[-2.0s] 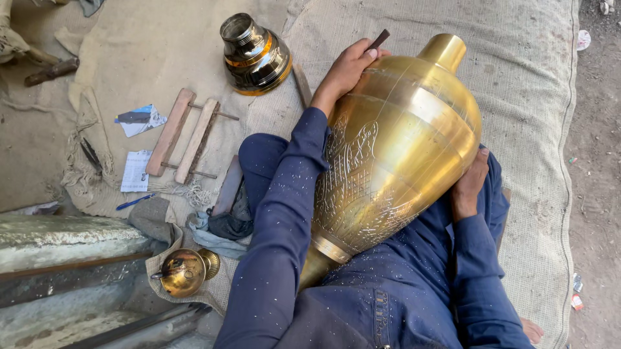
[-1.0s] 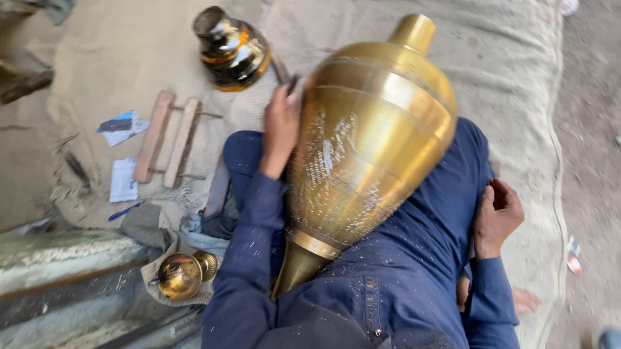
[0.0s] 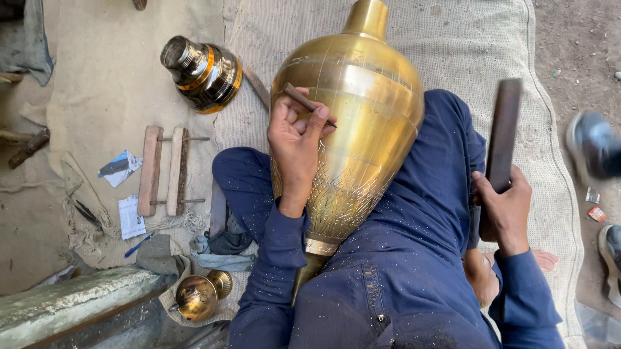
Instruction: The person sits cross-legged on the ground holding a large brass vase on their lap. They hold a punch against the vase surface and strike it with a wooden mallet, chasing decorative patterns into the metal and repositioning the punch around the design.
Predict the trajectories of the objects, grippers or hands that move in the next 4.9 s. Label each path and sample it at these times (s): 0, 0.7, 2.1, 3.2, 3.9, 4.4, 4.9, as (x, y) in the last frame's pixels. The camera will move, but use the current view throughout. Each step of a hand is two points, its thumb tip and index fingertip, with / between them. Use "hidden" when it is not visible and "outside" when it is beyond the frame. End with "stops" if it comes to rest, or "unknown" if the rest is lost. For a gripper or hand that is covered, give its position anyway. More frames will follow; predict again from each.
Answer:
dark metal punch: (310, 105) (321, 99) (335, 92) (347, 101) (351, 108) (353, 114) (352, 115)
flat wooden mallet stick: (500, 155) (477, 96) (479, 45) (436, 59) (435, 85) (453, 108) (456, 95)
left hand: (322, 109)/(307, 92) (336, 100)/(308, 78) (349, 102)/(330, 63) (357, 116)/(349, 72) (359, 124)/(356, 84) (360, 128)/(355, 87) (360, 131)/(354, 91)
right hand: (476, 175)/(488, 171) (442, 112)/(436, 62) (426, 87)/(410, 12) (429, 115)/(425, 50) (425, 117)/(435, 50) (428, 136)/(425, 75) (432, 126)/(434, 67)

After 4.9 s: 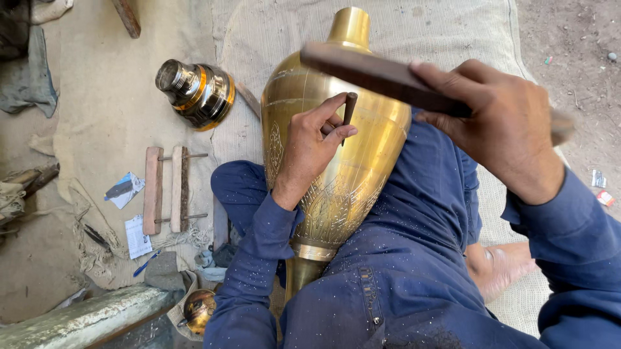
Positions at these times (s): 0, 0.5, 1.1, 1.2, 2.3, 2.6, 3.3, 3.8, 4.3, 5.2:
dark metal punch: (347, 116) (347, 118) (346, 123) (346, 122) (336, 133) (331, 138) (304, 141) (354, 100) (366, 111) (362, 103)
flat wooden mallet stick: (432, 89) (426, 79) (436, 107) (432, 90) (416, 99) (370, 101) (422, 125) (422, 152) (470, 140) (467, 132)
left hand: (355, 131)/(347, 94) (356, 132)/(347, 94) (355, 135)/(345, 98) (355, 135)/(343, 99) (348, 139)/(329, 113) (345, 143)/(324, 122) (319, 142)/(302, 130) (353, 114)/(366, 77) (356, 127)/(381, 98) (355, 121)/(377, 90)
right hand: (419, 120)/(415, 67) (420, 121)/(417, 63) (422, 131)/(409, 79) (421, 126)/(411, 70) (398, 124)/(368, 76) (385, 135)/(354, 89) (422, 159)/(421, 95) (410, 185)/(444, 140) (429, 169)/(459, 144) (430, 162)/(460, 135)

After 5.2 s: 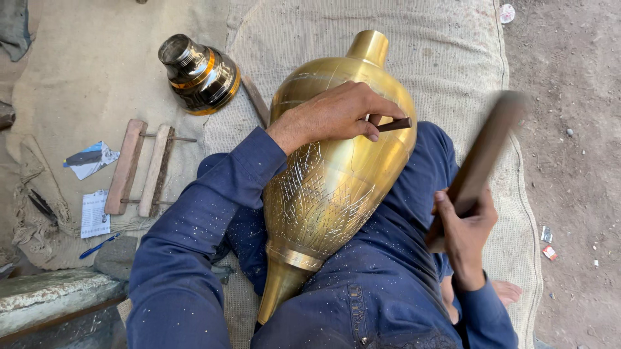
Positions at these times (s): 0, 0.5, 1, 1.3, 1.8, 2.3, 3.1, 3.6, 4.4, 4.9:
dark metal punch: (390, 126) (385, 121) (376, 117) (369, 113) (357, 107) (349, 106) (343, 108) (345, 112) (345, 116) (343, 120)
flat wooden mallet stick: (475, 172) (481, 162) (455, 145) (452, 133) (476, 112) (439, 114) (441, 95) (444, 91) (431, 126) (428, 136)
left hand: (379, 141)/(407, 116) (373, 138)/(398, 112) (368, 132)/(388, 103) (364, 131)/(382, 101) (357, 124)/(369, 92) (349, 121)/(354, 88) (347, 124)/(350, 91) (347, 127)/(350, 96) (347, 133)/(351, 101) (344, 135)/(350, 104)
right hand: (437, 192)/(467, 173) (435, 191)/(467, 161) (433, 179)/(459, 145) (438, 175)/(469, 134) (444, 164)/(478, 111) (435, 158)/(448, 99) (437, 142)/(452, 80) (438, 153)/(446, 95) (440, 161)/(449, 106) (436, 179)/(448, 122)

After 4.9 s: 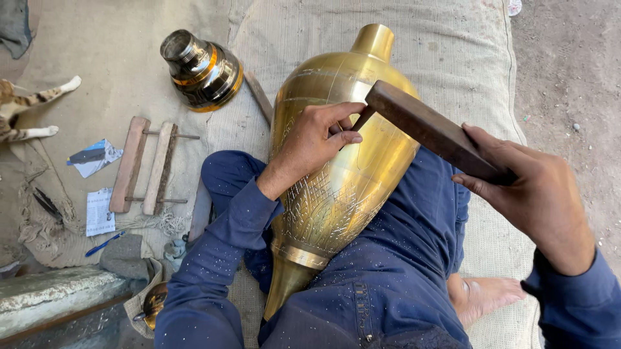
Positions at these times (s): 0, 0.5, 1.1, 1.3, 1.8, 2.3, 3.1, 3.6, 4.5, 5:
dark metal punch: (359, 123) (341, 114) (353, 127) (354, 127) (359, 133) (364, 138) (371, 152) (371, 160) (340, 127) (340, 126)
flat wooden mallet stick: (450, 140) (475, 194) (476, 144) (444, 133) (436, 142) (472, 146) (439, 175) (482, 199) (441, 135) (449, 120)
left hand: (360, 139)/(366, 106) (349, 129)/(346, 98) (353, 143)/(361, 107) (353, 144)/(361, 108) (357, 150)/(369, 117) (364, 155)/(378, 122) (361, 167)/(385, 143) (362, 171)/(387, 153) (347, 140)/(341, 102) (347, 140)/(340, 104)
right hand: (458, 185)/(472, 125) (416, 206)/(424, 195) (441, 181)/(452, 176) (442, 183)/(461, 162) (437, 191)/(453, 172) (436, 188)/(452, 180) (424, 213)/(443, 196) (425, 215)/(444, 211) (428, 160)/(430, 110) (423, 145)/(417, 81)

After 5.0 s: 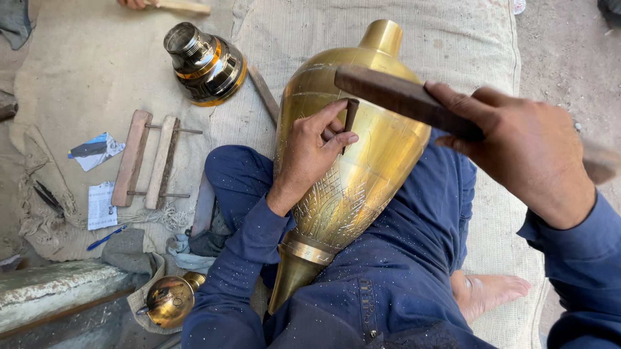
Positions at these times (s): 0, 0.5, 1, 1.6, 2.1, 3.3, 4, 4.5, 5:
dark metal punch: (348, 123) (342, 126) (338, 130) (335, 135) (332, 138) (329, 151) (328, 158) (326, 166) (322, 170)
flat wooden mallet stick: (466, 118) (448, 111) (428, 102) (438, 125) (430, 117) (391, 117) (374, 123) (368, 132) (358, 133)
left hand: (356, 138)/(348, 101) (351, 140)/(342, 102) (347, 144)/(338, 108) (343, 148)/(333, 111) (341, 149)/(330, 116) (337, 161)/(324, 130) (336, 167)/(324, 138) (334, 176)/(322, 149) (330, 180)/(319, 153)
right hand: (436, 144)/(433, 76) (420, 143)/(418, 75) (416, 141)/(416, 72) (411, 148)/(398, 87) (401, 143)/(390, 80) (390, 152)/(376, 91) (383, 159)/(367, 104) (378, 173)/(359, 128) (371, 180)/(351, 134)

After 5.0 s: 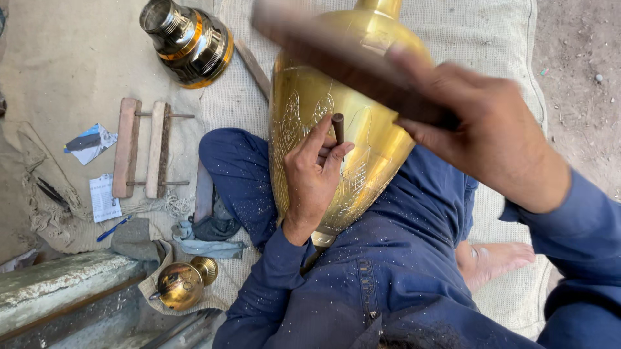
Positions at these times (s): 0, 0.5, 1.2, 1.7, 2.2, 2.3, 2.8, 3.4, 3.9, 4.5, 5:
dark metal punch: (340, 134) (339, 136) (399, 113) (421, 114) (422, 114) (420, 115) (419, 119) (415, 123) (415, 128) (411, 132) (408, 138)
flat wooden mallet stick: (388, 80) (415, 122) (454, 165) (513, 126) (555, 119) (489, 136) (519, 147) (519, 152) (540, 152) (518, 158) (524, 160)
left hand: (350, 145)/(335, 114) (349, 148)/(333, 121) (402, 128)/(413, 90) (419, 134)/(435, 91) (418, 132)/(439, 93) (415, 134)/(436, 95) (413, 137)/(435, 99) (408, 142)/(433, 103) (405, 148)/(432, 109) (403, 151)/(429, 115) (400, 160)/(423, 122)
right hand: (405, 138)/(380, 82) (430, 169)/(415, 114) (439, 199)/(467, 154) (495, 171)/(522, 126) (499, 165)/(521, 127) (494, 172)/(518, 127) (484, 183)/(516, 133) (483, 185)/(513, 145) (484, 189)/(510, 159) (474, 194)/(508, 153) (478, 190)/(509, 162)

